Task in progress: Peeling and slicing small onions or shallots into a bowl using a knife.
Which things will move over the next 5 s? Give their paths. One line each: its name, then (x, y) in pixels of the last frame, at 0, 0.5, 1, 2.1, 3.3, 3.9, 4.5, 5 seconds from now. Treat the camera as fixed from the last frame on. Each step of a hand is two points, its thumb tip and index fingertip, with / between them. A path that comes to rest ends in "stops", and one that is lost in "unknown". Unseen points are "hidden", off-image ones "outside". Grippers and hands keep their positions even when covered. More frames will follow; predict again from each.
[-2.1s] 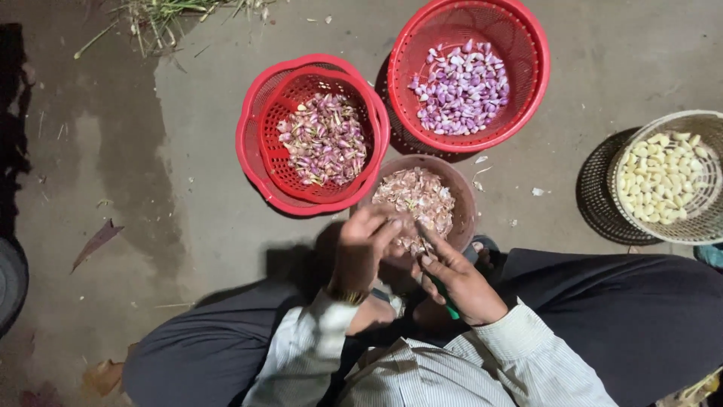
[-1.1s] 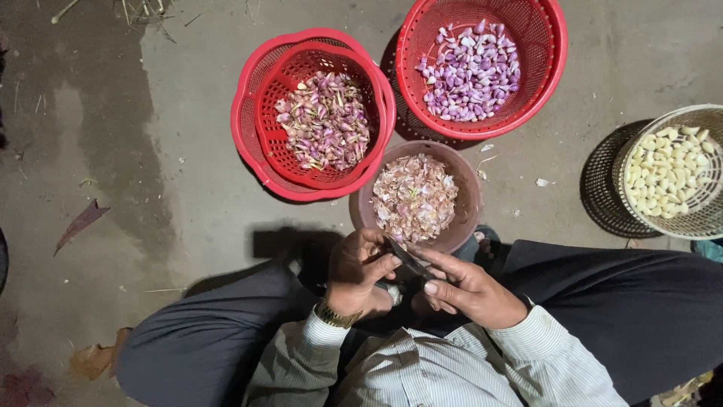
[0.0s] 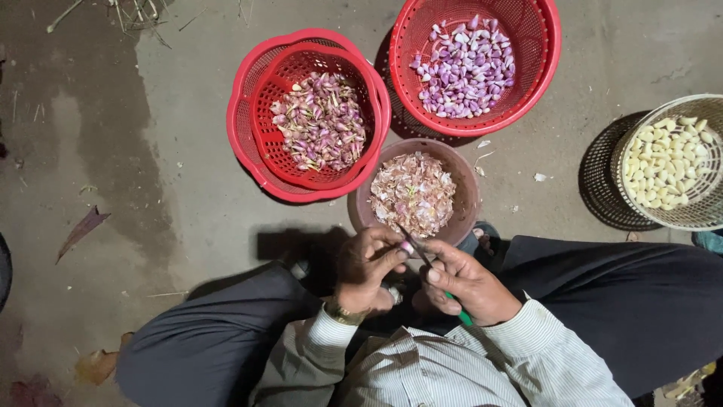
green-handled knife: (433, 271) (439, 258) (425, 269) (430, 269) (429, 271) (432, 267) (433, 268) (437, 261)
right hand: (433, 274)/(417, 244) (436, 263)/(424, 230) (429, 281)/(415, 246) (431, 275)/(415, 241) (432, 280)/(417, 239) (433, 274)/(420, 243) (433, 274)/(421, 240) (433, 266)/(422, 228)

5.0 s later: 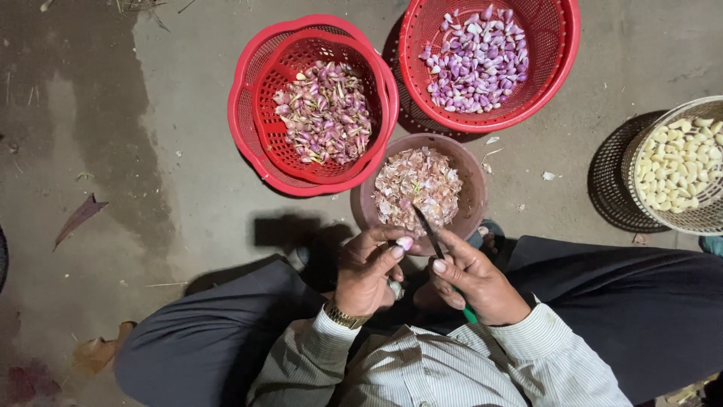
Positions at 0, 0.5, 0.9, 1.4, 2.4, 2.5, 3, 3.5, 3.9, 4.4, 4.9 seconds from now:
green-handled knife: (443, 260) (429, 269) (437, 265) (435, 268) (440, 260) (439, 261) (433, 269) (431, 269) (429, 269) (443, 256) (444, 248)
left hand: (401, 248)/(400, 233) (409, 250)/(396, 243) (408, 246)/(397, 239) (407, 248)/(398, 238) (401, 245)/(400, 233) (398, 245)/(400, 233) (399, 248)/(394, 246) (402, 247)/(391, 250) (406, 248)/(392, 253) (407, 246)/(395, 242) (376, 141)/(369, 118)
right hand: (438, 265)/(428, 226) (432, 281)/(416, 242) (437, 273)/(423, 236) (435, 274)/(420, 237) (442, 264)/(428, 232) (441, 264)/(427, 231) (438, 276)/(420, 239) (434, 278)/(419, 240) (432, 279)/(417, 240) (440, 254)/(431, 219) (439, 242)/(425, 232)

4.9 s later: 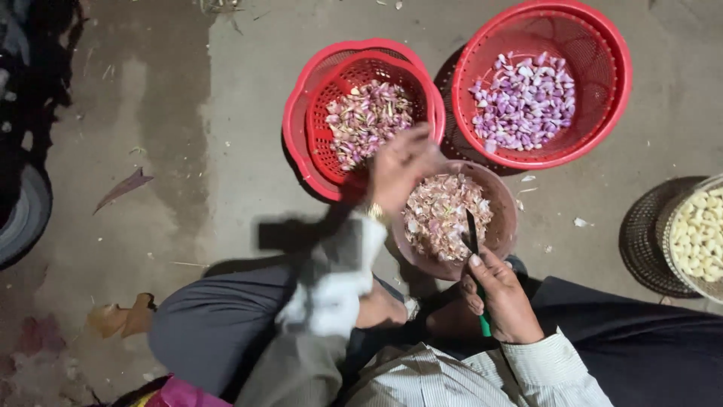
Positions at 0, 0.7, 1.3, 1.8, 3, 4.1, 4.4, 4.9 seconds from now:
green-handled knife: (478, 269) (457, 260) (482, 266) (522, 267) (488, 273) (463, 294) (461, 288) (476, 294)
small purple shallot: hidden hidden (390, 184) (423, 225) (452, 279) (448, 278) (446, 274) (429, 258)
small purple shallot: hidden hidden hidden hidden (433, 275) (417, 278) stops
left hand: (431, 155)/(425, 133) (366, 164)/(364, 162) (385, 173)/(387, 168) (420, 216)/(427, 213) (454, 285)/(456, 269) (451, 280)/(438, 272) (452, 281)/(444, 269) (426, 261)/(425, 250)
right hand: (474, 262)/(460, 250) (452, 276)/(448, 234) (462, 268)/(480, 229) (485, 270)/(504, 241) (466, 286)/(487, 232) (465, 301)/(454, 264) (467, 300)/(454, 266) (475, 303)/(465, 265)

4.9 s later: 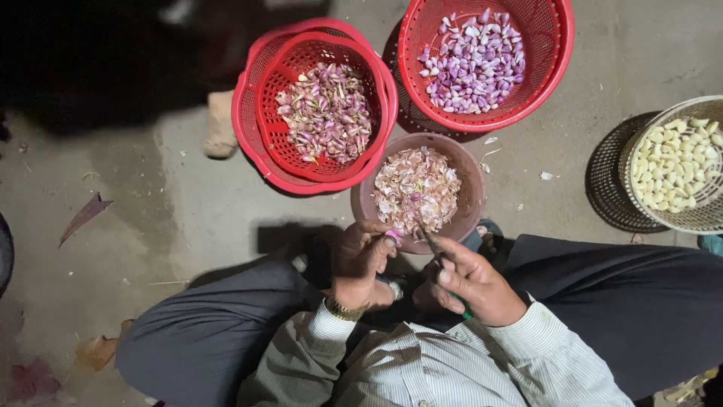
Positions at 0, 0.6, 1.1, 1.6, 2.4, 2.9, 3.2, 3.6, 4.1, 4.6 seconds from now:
small purple shallot: (393, 236) (404, 251) (404, 246) (404, 246) (408, 243) (407, 242) (409, 241) (407, 238) stops
left hand: (390, 240)/(388, 229) (415, 254)/(401, 251) (405, 248)/(398, 240) (405, 250)/(395, 242) (407, 246)/(402, 234) (407, 247)/(402, 238) (407, 247)/(405, 230) (402, 245)/(404, 231) (393, 241)/(394, 225) (397, 242)/(396, 226)

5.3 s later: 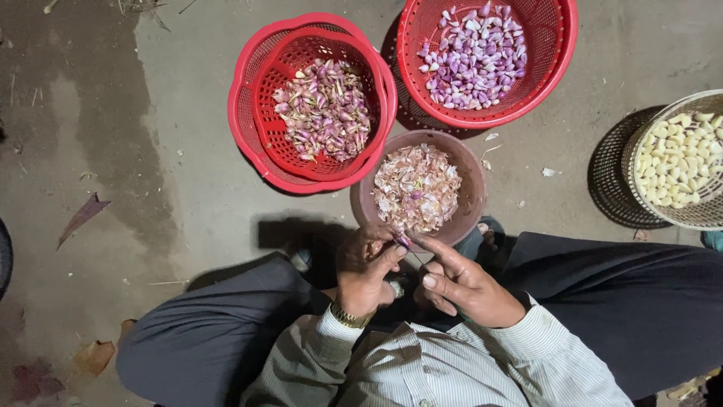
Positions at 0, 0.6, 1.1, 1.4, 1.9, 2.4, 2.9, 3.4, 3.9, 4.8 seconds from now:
green-handled knife: (426, 267) (436, 262) (427, 264) (437, 258) (453, 244) (468, 242) (448, 258) (436, 270) (425, 266) (436, 258)
small purple shallot: (402, 242) (400, 238) (401, 242) (404, 237) (408, 226) hidden hidden hidden hidden hidden
small purple shallot: (375, 248) (375, 248) (375, 249) hidden hidden hidden (391, 234) (400, 240) (399, 247) (404, 242)
left hand: (404, 247)/(391, 241) (399, 243)/(393, 234) (405, 244)/(394, 241) (401, 242)/(397, 234) (405, 224)/(402, 218) (445, 142)/(454, 132) (394, 242)/(391, 222) (400, 244)/(394, 231) (411, 253)/(396, 242) (398, 244)/(399, 231)
right hand: (428, 278)/(414, 236) (436, 268)/(426, 233) (429, 275)/(415, 240) (436, 264)/(426, 233) (450, 240)/(442, 211) (464, 227)/(453, 219) (437, 250)/(426, 220) (438, 272)/(421, 238) (429, 279)/(414, 239) (436, 259)/(424, 236)

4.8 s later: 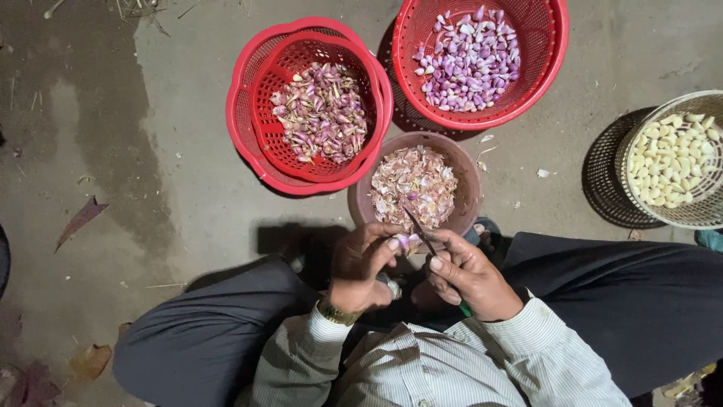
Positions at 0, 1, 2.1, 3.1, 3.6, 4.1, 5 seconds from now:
left hand: (397, 244)/(399, 231) (417, 254)/(404, 245) (403, 248)/(399, 232) (401, 244)/(404, 229) (404, 243)/(401, 231) (410, 247)/(398, 230) (401, 243)/(397, 228)
right hand: (435, 259)/(424, 236) (430, 270)/(417, 241) (438, 267)/(422, 232) (441, 262)/(428, 235) (439, 263)/(427, 232) (434, 266)/(420, 236) (439, 252)/(431, 223)

